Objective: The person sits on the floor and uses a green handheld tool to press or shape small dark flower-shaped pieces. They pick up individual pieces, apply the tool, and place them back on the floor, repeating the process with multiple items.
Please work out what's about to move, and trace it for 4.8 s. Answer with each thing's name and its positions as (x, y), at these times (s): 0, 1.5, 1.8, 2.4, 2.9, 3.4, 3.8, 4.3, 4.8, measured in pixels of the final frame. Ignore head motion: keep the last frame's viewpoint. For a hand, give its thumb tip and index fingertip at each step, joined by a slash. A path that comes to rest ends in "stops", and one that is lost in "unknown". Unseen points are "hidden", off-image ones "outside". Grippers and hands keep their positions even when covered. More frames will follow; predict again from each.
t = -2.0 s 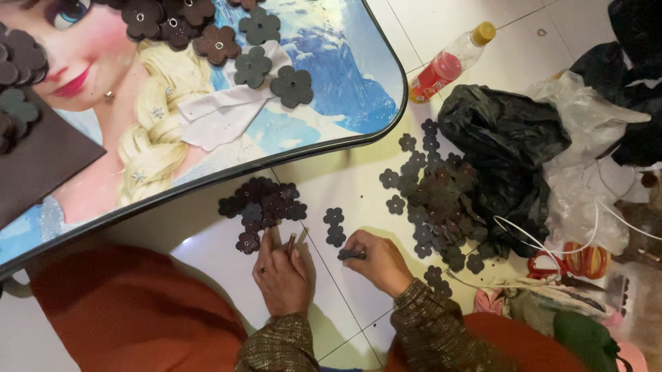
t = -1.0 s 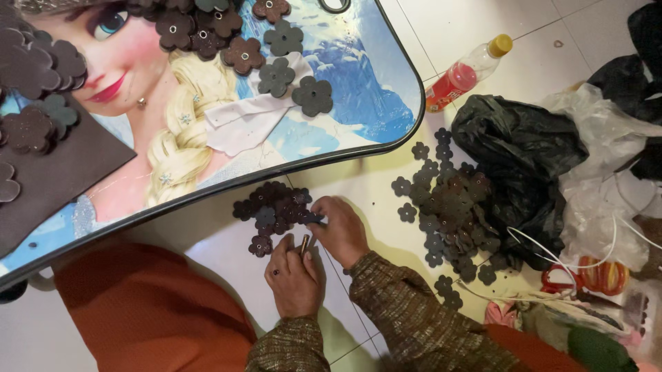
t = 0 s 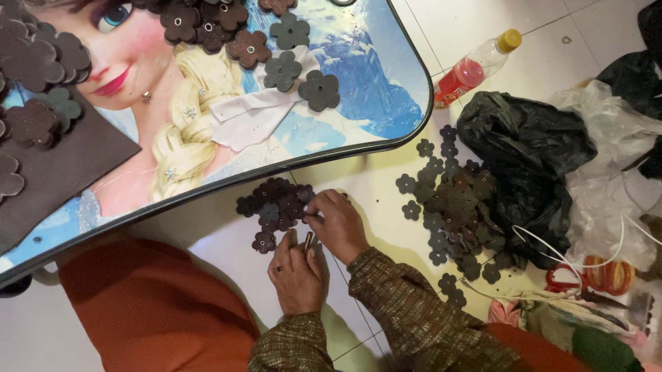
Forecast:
dark leather flower: (311, 215) (324, 221) stops
dark leather flower: (305, 193) (311, 194) (323, 196) (319, 200) (336, 183) (330, 189) (325, 194) (317, 201) (317, 201)
dark leather flower: hidden hidden (322, 180) (314, 176) (314, 176) (319, 188) (339, 184) stops
dark leather flower: hidden hidden hidden hidden hidden hidden hidden (299, 216) (307, 244)
right hand: (308, 218)/(314, 212) (305, 203)/(309, 192) (330, 186)/(331, 178) (331, 204)/(324, 196) (342, 178)/(346, 166) (319, 192)/(320, 190) (301, 220)/(298, 202) (302, 219)/(303, 212) (339, 221)/(337, 206)

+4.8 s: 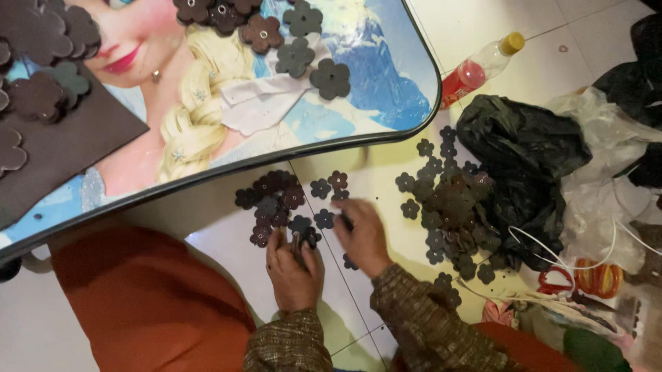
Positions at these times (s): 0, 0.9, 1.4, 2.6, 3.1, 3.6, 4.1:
metal punch rod: (296, 242) (311, 240) (310, 244) (294, 248) (286, 246) (284, 247) (292, 243)
dark leather flower: (300, 224) (300, 224) (300, 224) (300, 224) (300, 224) (310, 243) (312, 244)
dark leather flower: (350, 221) (350, 221) (350, 221) hidden (343, 246) stops
left hand: (306, 243)/(292, 246) (325, 245)/(306, 247) (317, 247)/(305, 250) (309, 251)/(299, 242) (304, 249)/(299, 248) (299, 250)/(295, 251) (303, 247)/(296, 243)
right hand: (337, 218)/(335, 203) (343, 192)/(343, 181) (348, 217)/(356, 200) (327, 256)/(329, 232) (348, 252)/(349, 238) (319, 252)/(318, 244) (379, 265)/(380, 257)

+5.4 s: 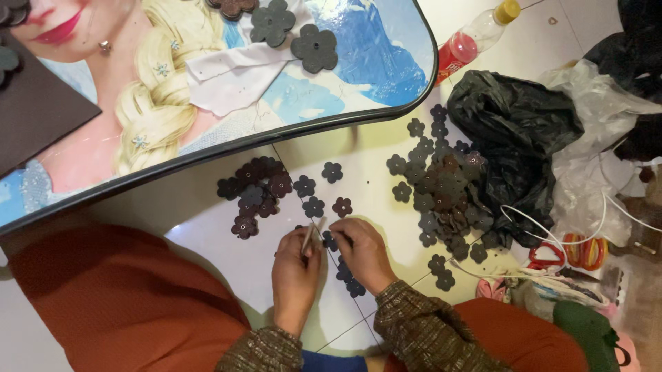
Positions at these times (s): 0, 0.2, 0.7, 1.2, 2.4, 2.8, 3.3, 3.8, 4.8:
metal punch rod: (307, 239) (323, 240) (328, 240) (328, 240) (299, 235) (303, 239) (308, 239) (302, 238) (273, 234)
left hand: (318, 247)/(311, 252) (328, 249)/(322, 247) (330, 257)/(322, 242) (326, 252)/(325, 240) (325, 244)/(316, 248) (326, 244)/(317, 254) (328, 247)/(322, 252) (322, 244)/(313, 246) (296, 232)/(294, 244)
right hand: (336, 234)/(336, 227) (344, 228)/(345, 222) (337, 238)/(333, 230) (338, 241)/(336, 230) (345, 243)/(339, 236) (342, 247)/(337, 239) (348, 246)/(342, 229) (346, 239)/(346, 227) (335, 290)/(347, 287)

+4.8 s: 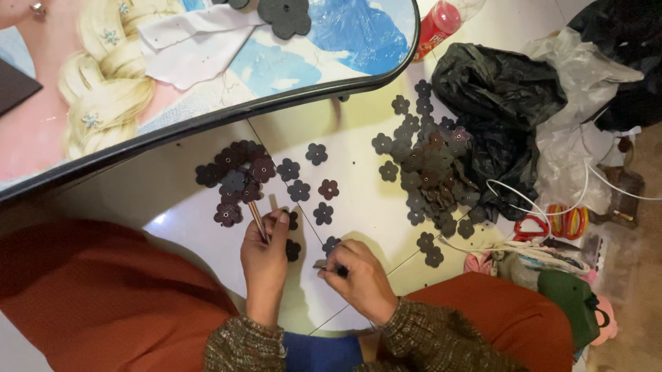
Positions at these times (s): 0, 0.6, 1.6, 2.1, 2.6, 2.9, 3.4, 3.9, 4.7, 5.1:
dark leather flower: (347, 270) (347, 270) (347, 270) (347, 270) (347, 270) (347, 270) (347, 270) (347, 270) (346, 273) (345, 229)
dark leather flower: (328, 189) (328, 189) (336, 178) (330, 179) stops
dark leather flower: (331, 246) (331, 246) (331, 246) (331, 246) (331, 246) (331, 246) (331, 246) (333, 252) (324, 234) (324, 234)
dark leather flower: (329, 268) (311, 274) (311, 274) (309, 274) (358, 202) (342, 213) (340, 209) (331, 201) stops
right hand: (324, 274)/(336, 269) (331, 220)/(328, 212) (345, 185)/(341, 179) (312, 274)/(308, 256) (350, 206)/(352, 198) (353, 226)/(349, 200) (343, 211)/(345, 209) (336, 242)/(339, 235) (349, 276)/(346, 269) (343, 237)/(335, 229)

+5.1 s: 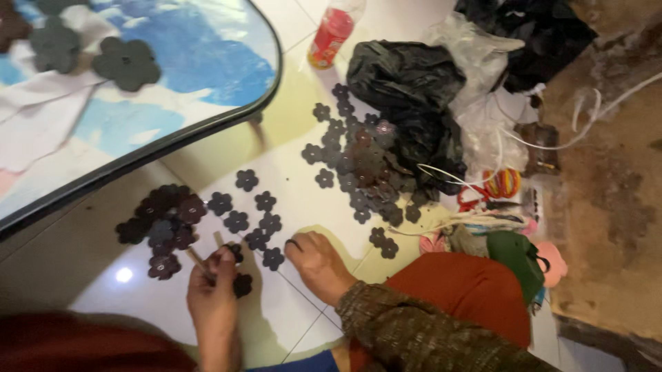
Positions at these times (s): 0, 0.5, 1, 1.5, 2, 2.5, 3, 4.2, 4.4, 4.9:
metal punch rod: (201, 265) (205, 260) (183, 254) (265, 240) (256, 248) (247, 249) (261, 244) (287, 255) (288, 246) (195, 300)
green shoe last: (515, 259) (515, 259) (515, 259) (546, 237) (334, 228) (329, 225) (329, 225) (328, 252) (342, 236) (339, 232)
left hand: (226, 257)/(225, 266) (204, 258)/(224, 252) (198, 256)/(192, 241) (281, 240)/(276, 231) (270, 244)/(265, 239) (260, 246)/(251, 242) (274, 244)/(268, 241) (288, 246)/(285, 236) (292, 242)/(285, 234) (214, 289)/(204, 284)
right hand: (298, 253)/(288, 247) (542, 262)/(579, 260) (513, 253)/(543, 244) (503, 258)/(528, 235) (334, 258)/(317, 251) (329, 255)/(315, 252) (325, 260)/(316, 256) (349, 289)/(366, 231) (348, 290)/(353, 242) (338, 277)/(335, 259)

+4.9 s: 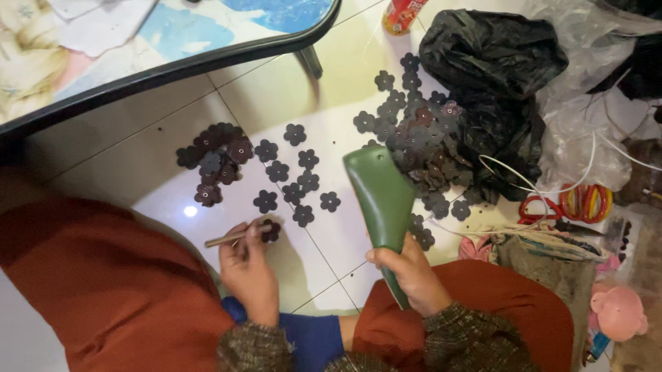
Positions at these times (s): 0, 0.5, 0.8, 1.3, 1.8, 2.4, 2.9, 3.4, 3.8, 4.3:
metal punch rod: (236, 237) (246, 237) (244, 237) (245, 236) (275, 234) (281, 229) (219, 229) (240, 204) stops
green shoe last: (381, 207) (365, 207) (367, 206) (365, 206) (345, 221) (347, 261) (370, 206) (376, 202) (371, 203) (370, 203)
left hand: (253, 231)/(246, 226) (263, 234)/(254, 228) (261, 233)/(254, 228) (261, 233)/(256, 225) (275, 236)/(271, 222) (279, 232)/(274, 222) (242, 220)/(239, 214) (258, 200)/(253, 195) stops
right hand: (370, 253)/(372, 235) (358, 249)/(358, 234) (362, 247)/(361, 233) (359, 249)/(359, 236) (350, 278)/(363, 230) (335, 301)/(357, 233) (361, 257)/(369, 235) (364, 240)/(365, 232) (360, 242)/(363, 230) (358, 242)/(361, 229)

